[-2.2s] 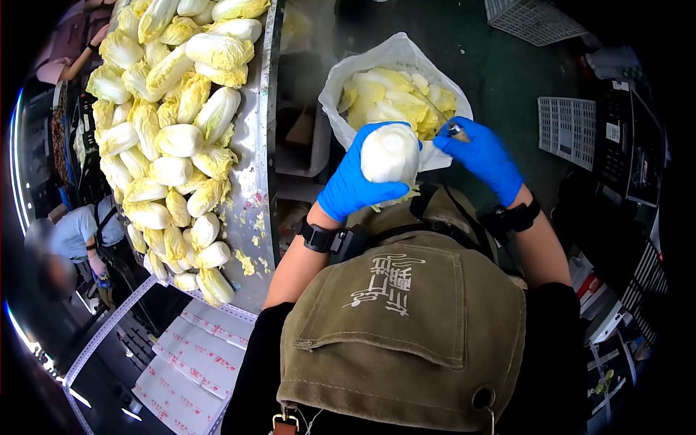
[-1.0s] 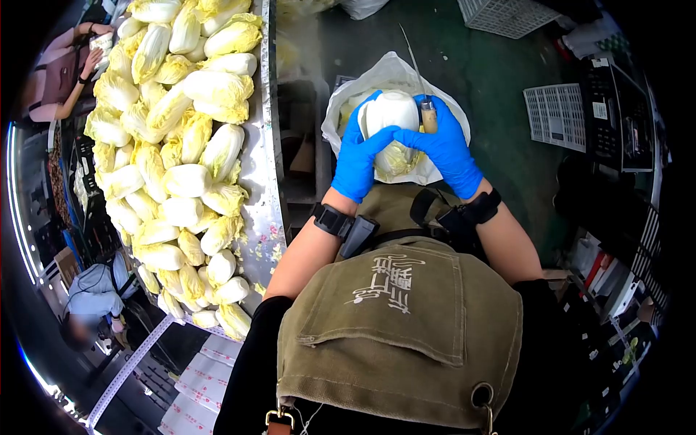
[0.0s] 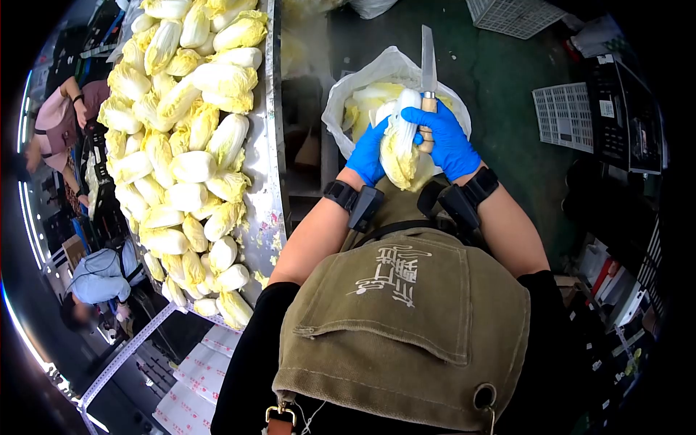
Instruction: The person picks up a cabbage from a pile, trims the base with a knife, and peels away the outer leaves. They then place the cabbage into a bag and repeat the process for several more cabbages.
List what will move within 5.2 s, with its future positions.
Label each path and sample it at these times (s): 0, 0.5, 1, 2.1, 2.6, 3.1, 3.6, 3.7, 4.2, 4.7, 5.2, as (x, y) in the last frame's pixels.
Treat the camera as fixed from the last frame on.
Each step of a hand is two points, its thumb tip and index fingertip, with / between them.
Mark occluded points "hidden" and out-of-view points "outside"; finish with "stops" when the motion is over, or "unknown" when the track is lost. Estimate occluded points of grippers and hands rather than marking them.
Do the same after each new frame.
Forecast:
wooden-handled knife: (428, 83) (417, 70) (469, 74) (446, 88) (399, 70) (380, 62) (393, 67) (392, 66) (383, 91) (394, 103) (413, 82)
pale baby napa cabbage: (402, 139) (376, 118) (429, 104) (407, 124) (367, 112) (343, 122) (367, 121) (369, 120) (356, 127) (363, 128) (326, 143)
left hand: (388, 118)/(399, 110) (369, 107)/(363, 78) (389, 95)/(353, 70) (417, 134)/(400, 96) (358, 109)/(371, 77) (322, 119)/(339, 94) (360, 122)/(362, 94) (364, 121)/(362, 91) (343, 114)/(346, 99) (372, 122)/(355, 93) (318, 129)/(335, 115)
right hand: (408, 113)/(409, 101) (403, 110)/(405, 87) (440, 105)/(445, 83) (420, 137)/(424, 107) (383, 124)/(393, 87) (364, 126)/(368, 91) (382, 120)/(383, 96) (383, 118)/(386, 94) (370, 134)/(378, 103) (372, 123)/(376, 102) (413, 106)/(415, 94)

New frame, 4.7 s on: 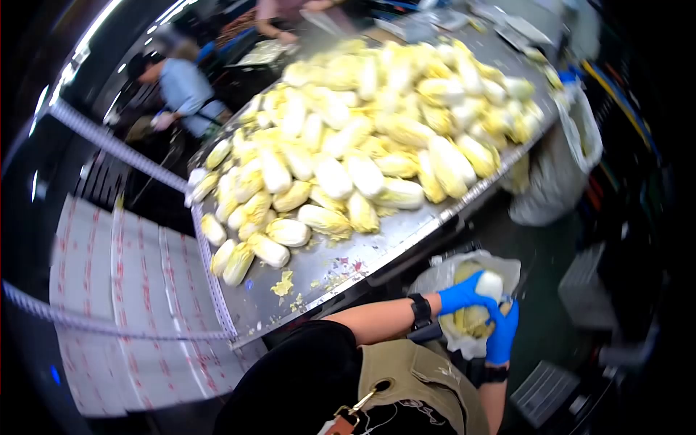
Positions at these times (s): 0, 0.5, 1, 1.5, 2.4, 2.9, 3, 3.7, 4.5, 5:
wooden-handled knife: (508, 304) (519, 302) (524, 300) (521, 301) (513, 302) (527, 306) (517, 313) (523, 312) (530, 310) (538, 310)
pale baby napa cabbage: (482, 298) (460, 283) (493, 307) (494, 313) (486, 308) (491, 310) (489, 310) (469, 310) (502, 313) (507, 314)
left hand: (492, 302)/(497, 277) (470, 274)/(476, 275) (498, 285)/(505, 286) (501, 312)/(511, 292) (493, 302)/(499, 292) (494, 301)/(501, 291) (492, 306)/(500, 295) (471, 315)/(476, 301) (508, 297)/(513, 295) (507, 332)/(525, 298)
right hand: (491, 302)/(500, 294) (507, 313)/(511, 307) (497, 313)/(511, 303) (498, 317)/(508, 309) (488, 315)/(500, 305) (497, 317)/(509, 308) (495, 319)/(508, 307) (492, 326)/(500, 312) (503, 321)/(519, 314) (507, 324)/(522, 313)

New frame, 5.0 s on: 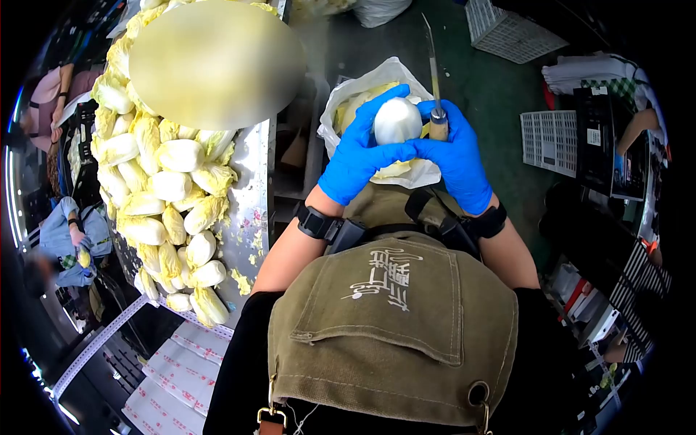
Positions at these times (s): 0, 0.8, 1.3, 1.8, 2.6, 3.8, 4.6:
wooden-handled knife: (436, 89) (424, 97) (429, 98) (404, 104) (404, 102) (427, 124) (384, 105)
pale baby napa cabbage: (396, 130) (336, 146) (366, 143) (383, 147) (351, 149) (357, 178) (136, 147)
left hand: (416, 152)/(401, 92) (314, 124)/(357, 117) (337, 118)/(377, 106) (383, 140)/(377, 107) (367, 149)/(361, 123) (344, 159)/(394, 159) (115, 150)/(124, 129)
right hand: (409, 140)/(419, 110) (415, 130)/(420, 111) (409, 135)/(410, 127) (389, 157)/(395, 126) (404, 146)/(400, 126) (447, 153)/(454, 144) (387, 142)/(393, 141)

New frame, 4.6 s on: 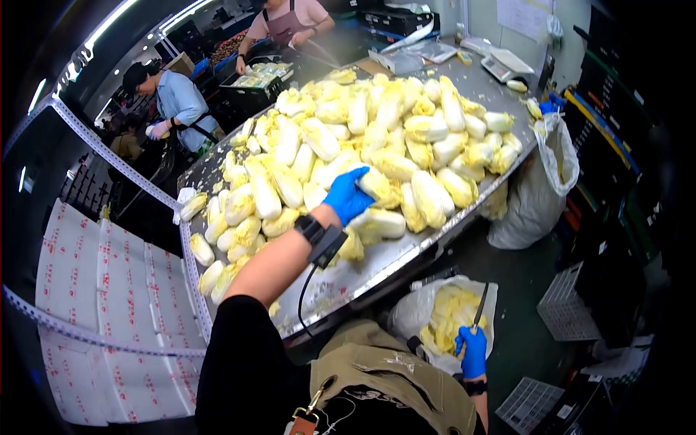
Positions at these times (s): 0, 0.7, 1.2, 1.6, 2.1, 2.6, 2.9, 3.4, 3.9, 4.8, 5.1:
wooden-handled knife: (480, 311) (448, 266) (422, 250) (400, 259) (500, 280) (469, 353) (461, 361) (467, 355) (508, 338) (506, 325) (507, 326)
large pale baby napa cabbage: (263, 187) (263, 187) (270, 195) (282, 193) (443, 295) (458, 344) (450, 352) (454, 346) (467, 347) (470, 330) (461, 308)
left hand: (367, 166)/(380, 164) (322, 195)/(329, 176) (274, 179)/(257, 181) (275, 188)/(272, 177) (437, 304)/(464, 265) (460, 362)/(475, 336) (448, 371)/(466, 340) (453, 365)/(470, 334) (476, 347)/(481, 325) (481, 327)/(485, 311) (471, 298)/(473, 295)
right hand: (463, 330)/(465, 332) (430, 291)/(432, 293) (408, 277)/(409, 277) (393, 252)/(385, 245) (471, 302)/(475, 276) (475, 369)/(478, 369) (470, 375)/(474, 377) (468, 372)/(470, 374) (485, 347)/(489, 338) (483, 333)/(494, 328) (490, 333)/(495, 328)

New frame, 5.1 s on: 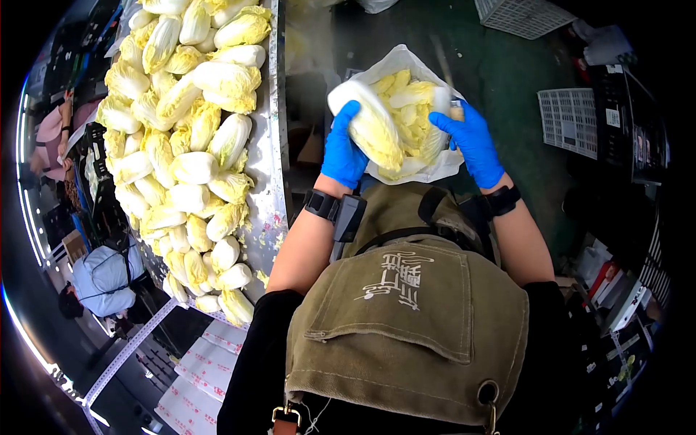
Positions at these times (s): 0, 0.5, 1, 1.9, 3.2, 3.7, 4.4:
wooden-handled knife: (449, 85) (438, 81) (468, 84) (445, 86) (449, 79) (421, 82) (419, 92)
large pale baby napa cabbage: (367, 124) (413, 127) (437, 128) (414, 142) (354, 131) (396, 140) (398, 152)
left hand: (357, 108)/(366, 95) (407, 120)/(395, 93) (408, 133)/(396, 105) (421, 142)/(403, 108) (349, 117)/(363, 111) (386, 128)/(394, 111) (412, 155)/(399, 120)
right hand: (434, 115)/(439, 100) (416, 130)/(423, 101) (440, 135)/(448, 99) (432, 138)/(435, 113) (438, 112)/(439, 96) (407, 132)/(411, 105) (414, 144)/(415, 118)

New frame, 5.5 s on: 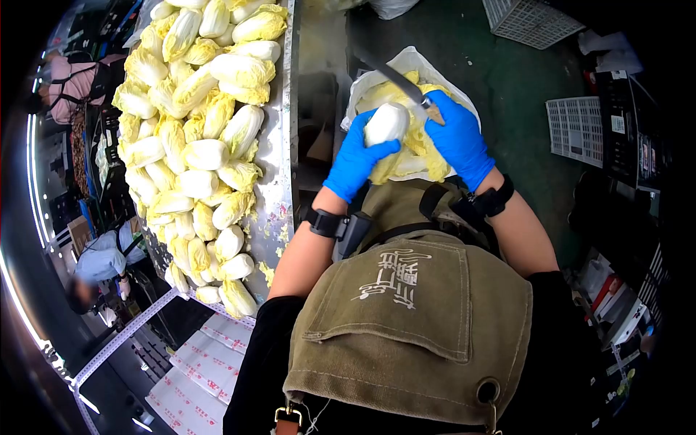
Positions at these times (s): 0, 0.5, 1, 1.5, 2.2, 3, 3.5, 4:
wooden-handled knife: (408, 87) (408, 76) (434, 72) (418, 76) (415, 90) (412, 88) (411, 92) (406, 97)
large pale baby napa cabbage: (385, 135) (391, 133) (364, 144) (391, 126) (401, 141) (383, 135) (398, 137) (395, 144)
left hand: (395, 144)/(380, 116) (369, 109)/(392, 104) (366, 124)/(381, 120) (345, 98)/(398, 93) (404, 130)/(396, 107) (356, 109)/(388, 97) (405, 129)/(398, 105) (408, 137)/(396, 111)
right hand: (432, 116)/(427, 99) (397, 123)/(404, 100) (434, 106)/(438, 85) (396, 137)/(409, 100) (418, 134)/(413, 122) (397, 141)/(403, 112) (411, 137)/(411, 119) (409, 139)/(411, 120)

